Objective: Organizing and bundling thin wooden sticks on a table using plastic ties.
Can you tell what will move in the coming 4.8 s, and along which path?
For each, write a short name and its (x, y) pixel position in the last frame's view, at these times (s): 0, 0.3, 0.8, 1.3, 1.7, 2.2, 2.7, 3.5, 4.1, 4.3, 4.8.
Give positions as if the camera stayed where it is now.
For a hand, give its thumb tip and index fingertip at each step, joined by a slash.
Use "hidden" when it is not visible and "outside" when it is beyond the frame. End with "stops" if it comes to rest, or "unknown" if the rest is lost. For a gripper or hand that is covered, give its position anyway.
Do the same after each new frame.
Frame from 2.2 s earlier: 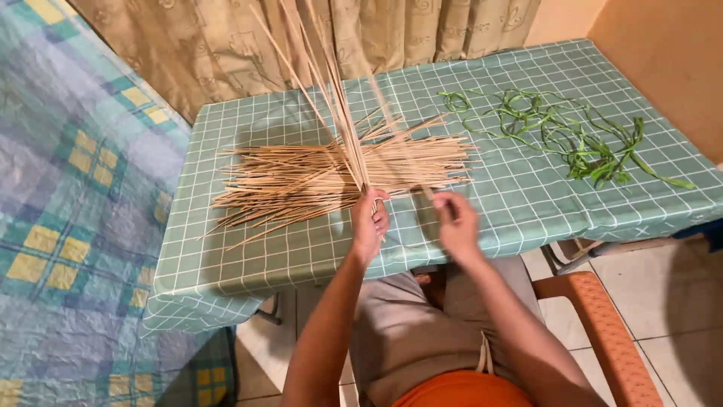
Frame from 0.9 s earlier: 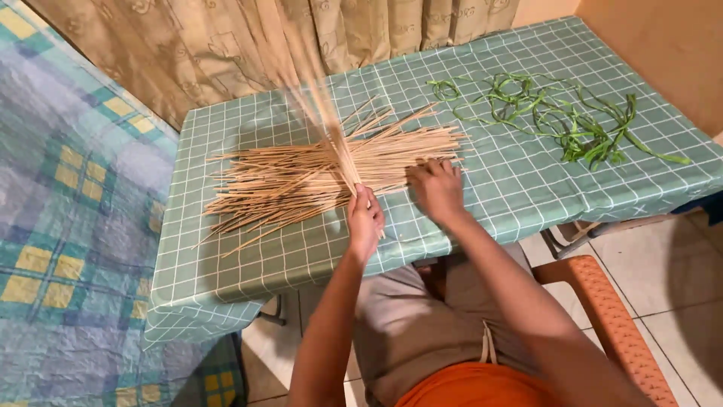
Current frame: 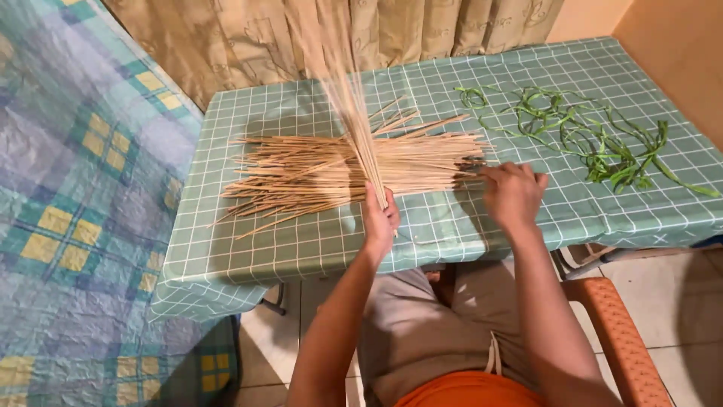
thin wooden stick: hidden (452, 132) (379, 142) hidden hidden hidden hidden hidden hidden hidden hidden
thin wooden stick: hidden hidden (424, 192) (424, 192) (424, 192) (424, 192) (424, 192) (424, 192) (425, 196) (445, 192) (458, 193)
left hand: (364, 181)/(392, 201) (365, 179)/(394, 196) (392, 180)/(398, 198) (364, 177)/(391, 199) (371, 177)/(391, 199) (372, 177)/(392, 198) (388, 185)/(390, 199) (398, 184)/(394, 189) (361, 182)/(398, 190) (369, 179)/(402, 192) (370, 179)/(400, 191)
right hand: (489, 178)/(482, 175) (459, 193)/(454, 186) (403, 225)/(402, 226) (401, 234)/(405, 231) (431, 180)/(417, 164) (437, 179)/(435, 163) (435, 183)/(437, 168) (457, 191)/(448, 163) (445, 216)/(440, 197) (460, 211)/(456, 189) (487, 205)/(470, 195)

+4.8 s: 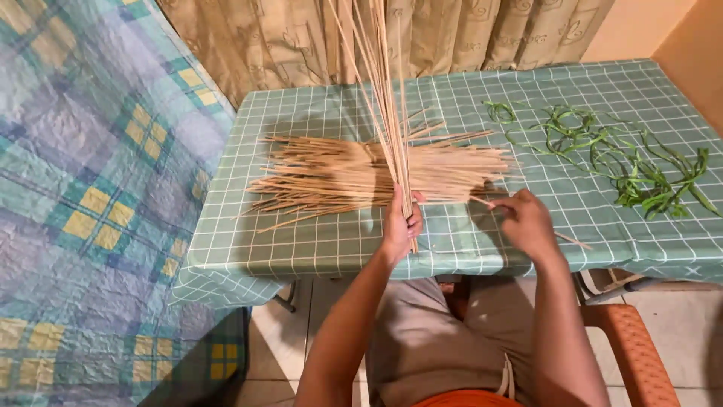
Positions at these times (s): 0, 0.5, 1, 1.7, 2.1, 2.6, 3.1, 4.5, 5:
bundle of thin wooden sticks: (392, 124) (390, 128) (407, 127) (424, 119) (368, 113) (359, 116) (378, 120) (393, 115) (426, 118)
thin wooden stick: (488, 203) (455, 187) (418, 111) hidden hidden hidden hidden hidden hidden
pair of thin wooden sticks: hidden hidden hidden hidden hidden hidden hidden (453, 158) (439, 154)
left hand: (393, 185)/(422, 199) (393, 186)/(420, 201) (424, 192)/(427, 200) (427, 188)/(438, 207) (374, 178)/(397, 187) (367, 179)/(393, 191) (381, 180)/(409, 193) (420, 192)/(428, 194) (439, 192)/(445, 200)
right hand: (509, 221)/(492, 210) (504, 214)/(489, 208) (428, 182)/(423, 173) (431, 129)/(410, 128) (426, 179)/(424, 171) (456, 203)/(451, 180) (474, 185)/(470, 179) (457, 205)/(462, 179) (440, 208)/(447, 188)

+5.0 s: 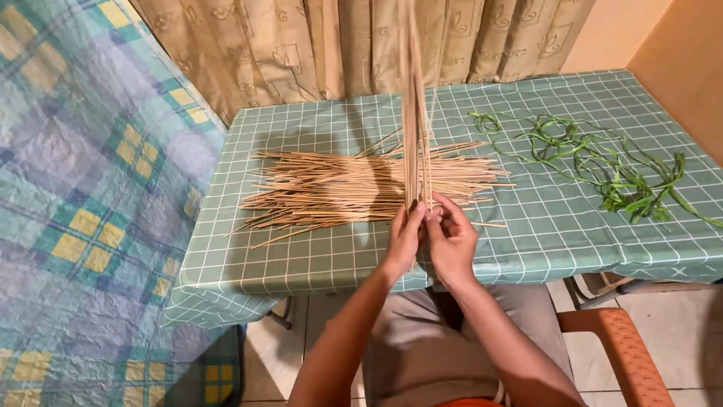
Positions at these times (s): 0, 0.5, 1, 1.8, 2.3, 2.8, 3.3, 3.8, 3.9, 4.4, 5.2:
bundle of thin wooden sticks: (412, 130) (400, 133) (433, 135) (340, 135) (306, 147) (342, 141) (390, 133) (387, 131) (383, 132) (387, 132) (419, 135)
thin wooden stick: hidden hidden hidden (438, 219) (438, 219) (438, 219) (438, 219) (431, 222) (428, 218) (468, 152) (434, 129)
left hand: (429, 201)/(435, 208) (416, 201)/(421, 218) (434, 219)/(440, 227) (349, 190)/(381, 207) (331, 193)/(358, 204) (360, 194)/(387, 210) (392, 201)/(415, 220) (388, 201)/(410, 220) (386, 202)/(409, 220) (390, 205)/(413, 223) (422, 212)/(431, 226)
right hand: (430, 216)/(437, 197) (420, 220)/(428, 193) (420, 166)/(422, 152) (416, 249)/(412, 215) (419, 272)/(418, 262) (408, 263)/(410, 251) (422, 255)/(423, 253) (464, 236)/(454, 227) (473, 243)/(459, 227) (482, 225)/(480, 211) (432, 178)/(449, 156)

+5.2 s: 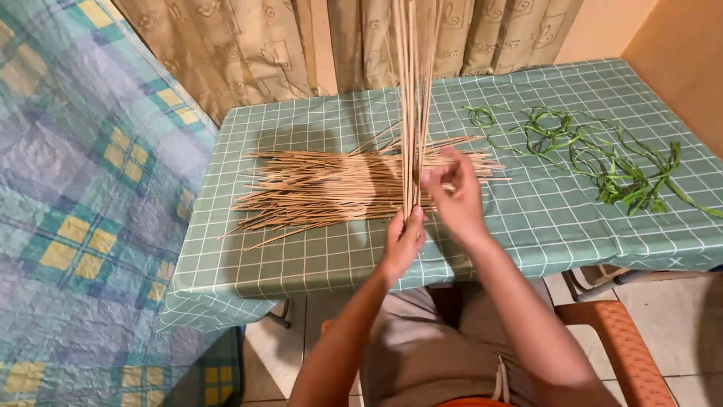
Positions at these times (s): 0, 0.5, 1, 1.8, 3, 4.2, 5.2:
bundle of thin wooden sticks: (412, 130) (441, 121) (341, 132) (304, 159) (357, 129) (390, 127) (351, 128)
left hand: (417, 209)/(426, 222) (436, 224)/(436, 227) (390, 174)/(384, 200) (397, 197)/(405, 226) (369, 186)/(398, 193) (414, 193)/(419, 211) (363, 189)/(398, 203)
right hand: (426, 174)/(442, 151) (449, 131)/(424, 131) (477, 208)/(446, 194) (476, 211)/(463, 200) (479, 189)/(472, 188) (418, 239)/(418, 222) (415, 258)/(418, 255)

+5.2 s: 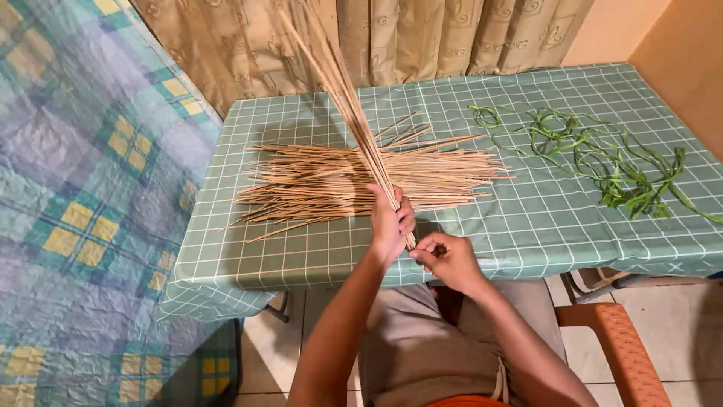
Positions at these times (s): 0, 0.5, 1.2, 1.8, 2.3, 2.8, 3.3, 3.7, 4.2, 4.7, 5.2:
bundle of thin wooden sticks: (356, 122) (357, 119) (341, 127) (372, 122) (357, 128) (366, 126) (387, 126) (378, 128) (327, 138) (355, 126) (364, 125)
thin wooden stick: hidden hidden (419, 213) (402, 155) hidden hidden hidden hidden hidden hidden hidden
thin wooden stick: hidden hidden hidden hidden (421, 217) (419, 224) (420, 183) (398, 187) hidden hidden hidden
left hand: (366, 184)/(401, 198) (369, 183)/(401, 199) (355, 180)/(385, 197) (405, 184)/(412, 198) (394, 180)/(402, 203) (372, 179)/(401, 192) (403, 185)/(422, 198) (407, 185)/(409, 204) (367, 181)/(385, 186) (371, 183)/(406, 193) (369, 176)/(400, 194)
right hand: (416, 254)/(419, 251) (417, 250)/(419, 241) (459, 219)/(453, 214) (433, 222)/(431, 216) (436, 225)/(435, 217) (466, 234)/(458, 222) (435, 230)/(435, 211) (408, 246)/(410, 232) (414, 274)/(409, 234) (412, 262)/(417, 236) (443, 237)/(430, 217)

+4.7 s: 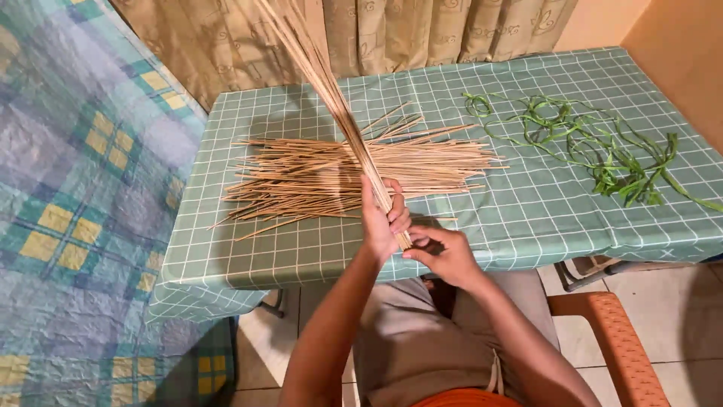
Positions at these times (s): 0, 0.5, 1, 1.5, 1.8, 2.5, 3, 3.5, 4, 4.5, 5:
bundle of thin wooden sticks: (342, 119) (352, 117) (369, 119) (363, 118) (365, 122) (335, 118) (366, 122) (318, 122) (324, 126) (341, 124) (351, 125)
thin wooden stick: hidden hidden (428, 199) (394, 190) (399, 167) hidden hidden hidden hidden hidden hidden
left hand: (361, 177)/(397, 187) (359, 170)/(391, 188) (370, 171)/(398, 192) (381, 173)/(405, 185) (409, 179)/(411, 193) (380, 178)/(388, 189) (407, 184)/(395, 203) (382, 178)/(380, 198) (394, 178)/(395, 200) (365, 170)/(383, 188) (352, 176)/(389, 189)
right hand: (405, 256)/(409, 230) (436, 230)/(422, 210) (480, 210)/(468, 207) (436, 220)/(428, 211) (409, 233)/(416, 211) (419, 200)/(416, 199) (434, 169)/(430, 165) (422, 204)/(420, 198) (405, 244)/(403, 245) (447, 206)/(441, 198) (454, 212)/(453, 207)

